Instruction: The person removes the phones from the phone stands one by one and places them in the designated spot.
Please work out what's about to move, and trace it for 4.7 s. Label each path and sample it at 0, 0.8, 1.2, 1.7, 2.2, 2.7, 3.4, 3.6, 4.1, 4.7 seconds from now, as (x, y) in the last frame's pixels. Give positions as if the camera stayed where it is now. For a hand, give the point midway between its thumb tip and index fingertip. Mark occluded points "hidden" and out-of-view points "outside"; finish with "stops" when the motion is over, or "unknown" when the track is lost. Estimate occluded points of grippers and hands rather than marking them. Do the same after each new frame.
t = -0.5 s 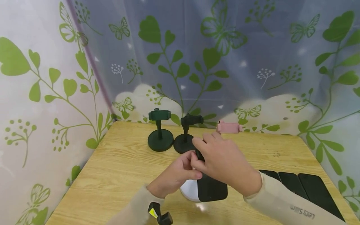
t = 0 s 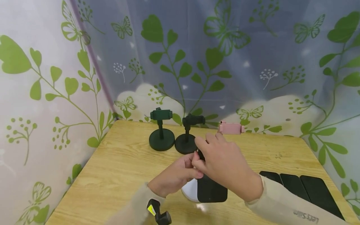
black smartphone: (212, 176) (213, 178) (213, 180) (213, 181) (213, 181) (214, 181) (236, 190) (241, 197) (250, 199) (249, 195)
white phone stand: (192, 186) (192, 185) (193, 184) (193, 186) (194, 186) (195, 184) (200, 176) stops
left hand: (205, 164) (201, 167) (201, 168) (198, 168) (198, 166) (199, 165) (199, 163) stops
right hand: (202, 150) (203, 151) (205, 153) (207, 154) (206, 153) (204, 153) (235, 184) (236, 182) (238, 175) (234, 170)

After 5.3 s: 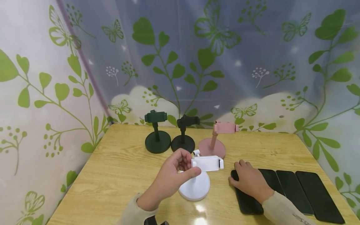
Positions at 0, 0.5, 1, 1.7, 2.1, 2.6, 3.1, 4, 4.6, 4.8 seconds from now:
white phone stand: (196, 176) (196, 177) (195, 177) (195, 176) (195, 174) (195, 175) (196, 177) (202, 180) (246, 167) (260, 158)
left hand: (195, 162) (195, 162) (195, 162) (185, 157) (189, 161) (190, 163) (189, 164) (187, 155) stops
right hand: (230, 170) (233, 170) (234, 170) (223, 155) (213, 154) (211, 156) (210, 161) (213, 154) (264, 138) (276, 130)

